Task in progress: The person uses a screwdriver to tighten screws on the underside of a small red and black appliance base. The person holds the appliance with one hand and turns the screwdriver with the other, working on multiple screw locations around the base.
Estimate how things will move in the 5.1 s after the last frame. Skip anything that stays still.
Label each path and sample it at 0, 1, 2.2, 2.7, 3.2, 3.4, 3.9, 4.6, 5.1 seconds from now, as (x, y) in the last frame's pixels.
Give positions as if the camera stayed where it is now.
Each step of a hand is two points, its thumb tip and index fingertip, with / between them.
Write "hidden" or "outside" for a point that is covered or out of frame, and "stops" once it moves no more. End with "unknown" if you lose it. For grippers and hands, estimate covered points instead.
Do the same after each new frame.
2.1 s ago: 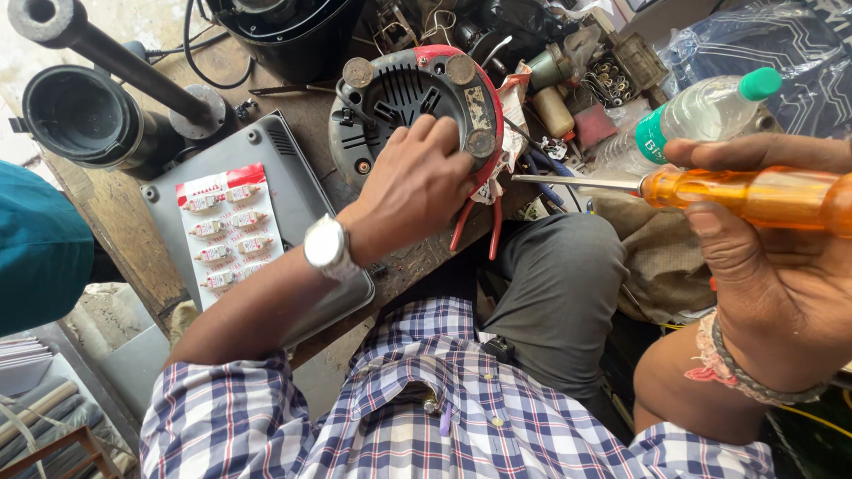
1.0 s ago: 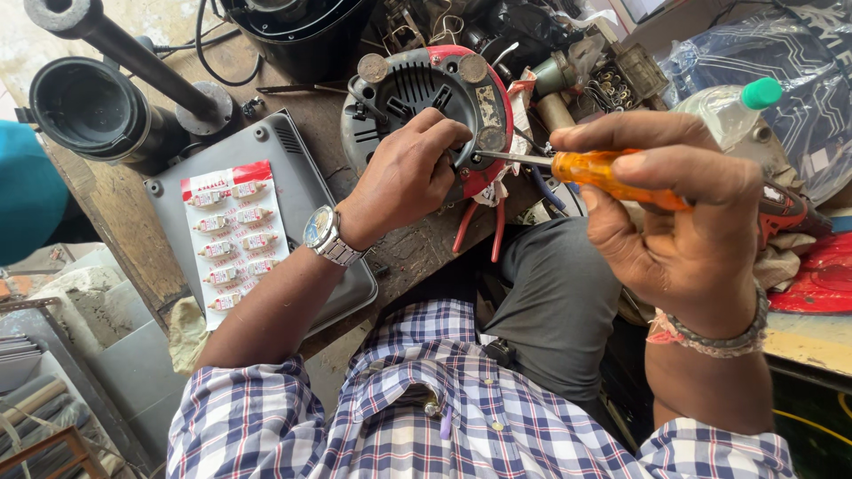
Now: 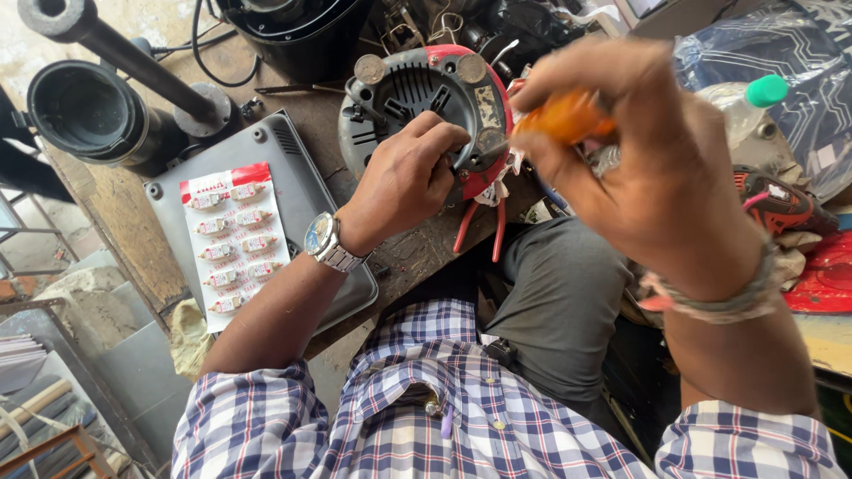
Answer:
orange-handled screwdriver: (546, 124) (551, 171) (520, 129) (518, 133) (583, 110) (597, 128) (587, 127) (528, 139) (560, 141)
left hand: (442, 161)/(464, 139) (427, 146)/(451, 114) (423, 148)/(444, 119) (423, 145)/(443, 115) (420, 145)/(439, 118) (419, 148)/(439, 118) (422, 149)/(441, 124) (424, 147)/(443, 125) (440, 166)/(481, 145)
right hand: (518, 134)/(552, 70) (535, 172)/(533, 111) (500, 142)/(519, 93) (502, 148)/(519, 105) (556, 125)/(587, 80) (588, 142)/(597, 96) (540, 141)/(541, 88) (504, 167)/(508, 124) (575, 156)/(606, 96)

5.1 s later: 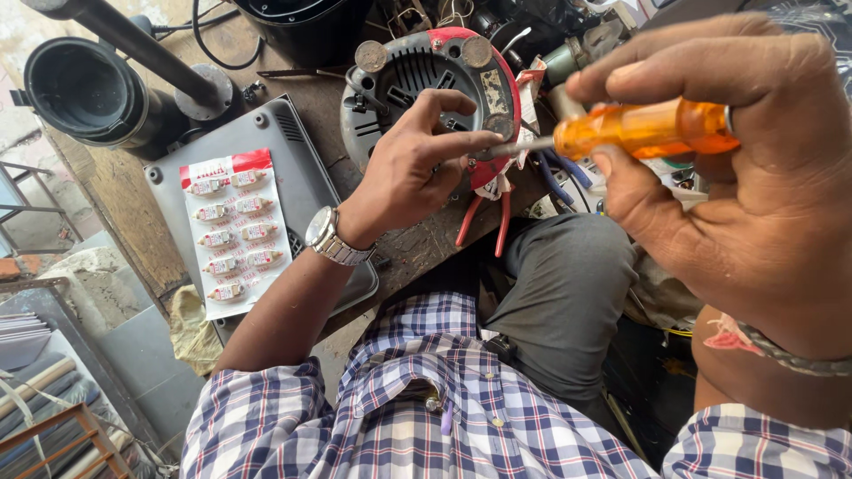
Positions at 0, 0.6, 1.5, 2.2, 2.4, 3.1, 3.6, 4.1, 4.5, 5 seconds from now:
orange-handled screwdriver: (592, 134) (593, 110) (534, 86) (534, 88) (542, 85) (539, 79) (550, 65) (564, 56) (552, 69) (557, 76)
left hand: (454, 156)/(498, 136) (452, 160)/(504, 134) (445, 155)/(481, 127) (447, 155)/(477, 125) (449, 156)/(476, 125) (450, 157)/(478, 126) (444, 158)/(476, 128) (446, 158)/(474, 129) (450, 163)/(480, 134) (452, 165)/(485, 133)
right hand: (605, 151)/(648, 87) (615, 118)/(654, 80) (494, 120)/(521, 0) (494, 112)/(515, 1) (476, 126)/outside (497, 111)/(510, 10) (507, 106)/outside (505, 83)/outside (521, 112)/(544, 7) (528, 117)/(528, 30)

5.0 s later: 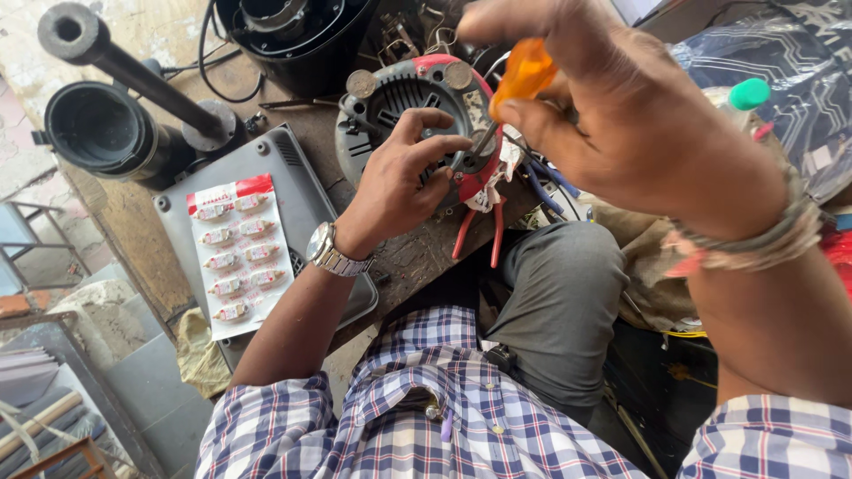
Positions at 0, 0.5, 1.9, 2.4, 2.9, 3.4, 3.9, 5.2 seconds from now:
orange-handled screwdriver: (516, 85) (501, 87) (496, 71) (493, 74) (560, 118) (523, 122) (511, 132) (498, 100)
left hand: (440, 177)/(469, 145) (441, 176)/(472, 145) (468, 185)/(470, 137) (468, 192)/(471, 143) (463, 204)/(469, 139) stops
right hand: (497, 123)/(485, 47) (479, 100)/(461, 29) (477, 97)/(462, 40) (465, 89)/(445, 14) (562, 135)/(598, 37) (513, 144)/(531, 55) (500, 155)/(499, 101) (484, 131)/(487, 45)

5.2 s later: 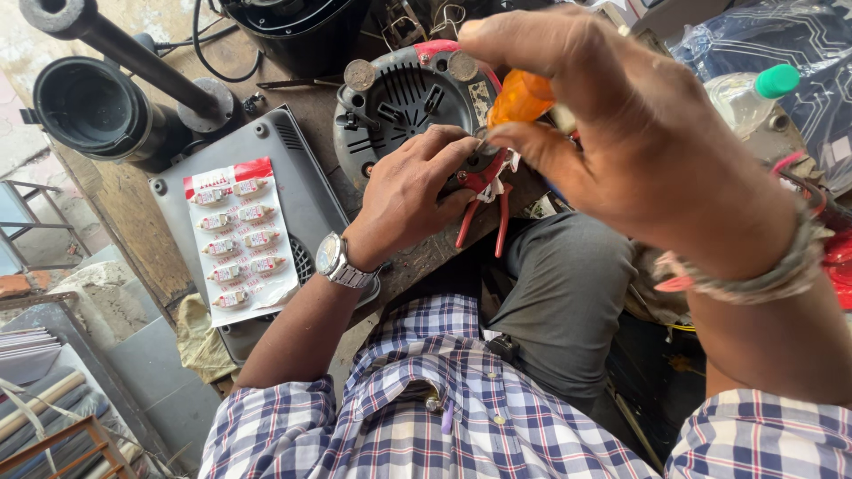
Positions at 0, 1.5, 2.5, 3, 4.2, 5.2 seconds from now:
orange-handled screwdriver: (514, 104) (504, 66) (512, 65) (507, 73) (519, 63) (494, 76)
left hand: (468, 201)/(475, 142) (469, 194)/(472, 139) (469, 195)/(473, 138) (469, 196)/(473, 117) (469, 195)/(473, 118) (467, 198)/(471, 124)
right hand: (496, 134)/(505, 45) (467, 102)/outside (487, 107)/outside (480, 110)/(459, 21) (480, 108)/(475, 1) (463, 103)/(435, 22)

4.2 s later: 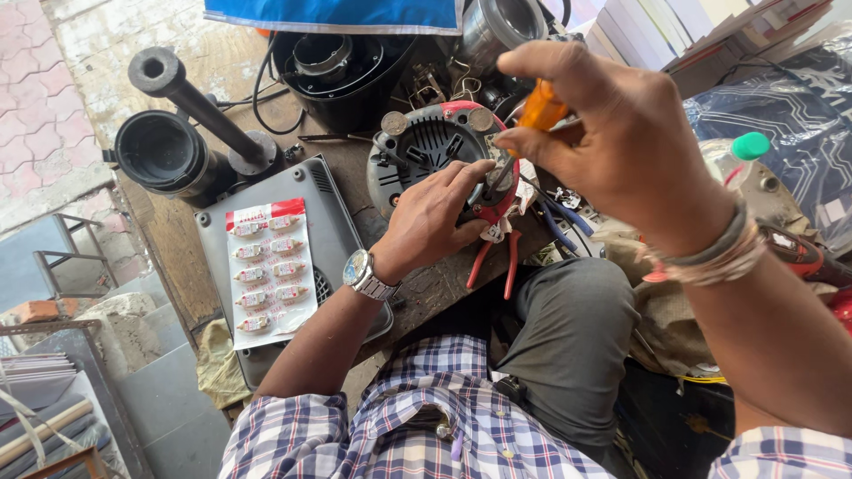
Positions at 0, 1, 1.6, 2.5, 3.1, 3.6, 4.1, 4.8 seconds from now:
orange-handled screwdriver: (537, 113) (518, 121) (551, 92) (484, 35) stops
left hand: (485, 229)/(492, 161) (484, 231)/(491, 166) (486, 197)/(478, 143) (474, 111)/(476, 96) (469, 110)/(473, 95) (468, 102)/(472, 83) (473, 109)/(472, 93) (475, 109)/(473, 96)
right hand: (503, 147)/(505, 65) (490, 141)/(474, 78) (538, 105)/(555, 45) (482, 42)/(487, 6) unknown

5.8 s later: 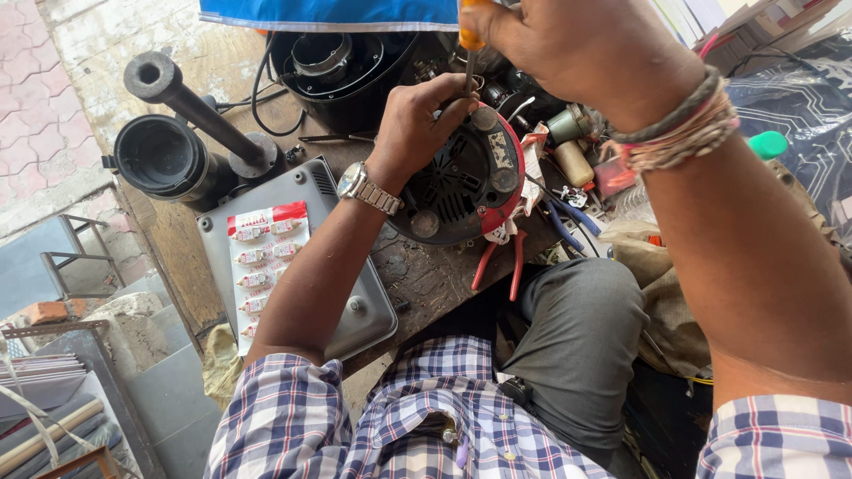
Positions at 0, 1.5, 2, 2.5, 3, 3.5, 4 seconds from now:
right hand: (476, 13)/(477, 11) (444, 31)/(468, 5) unknown

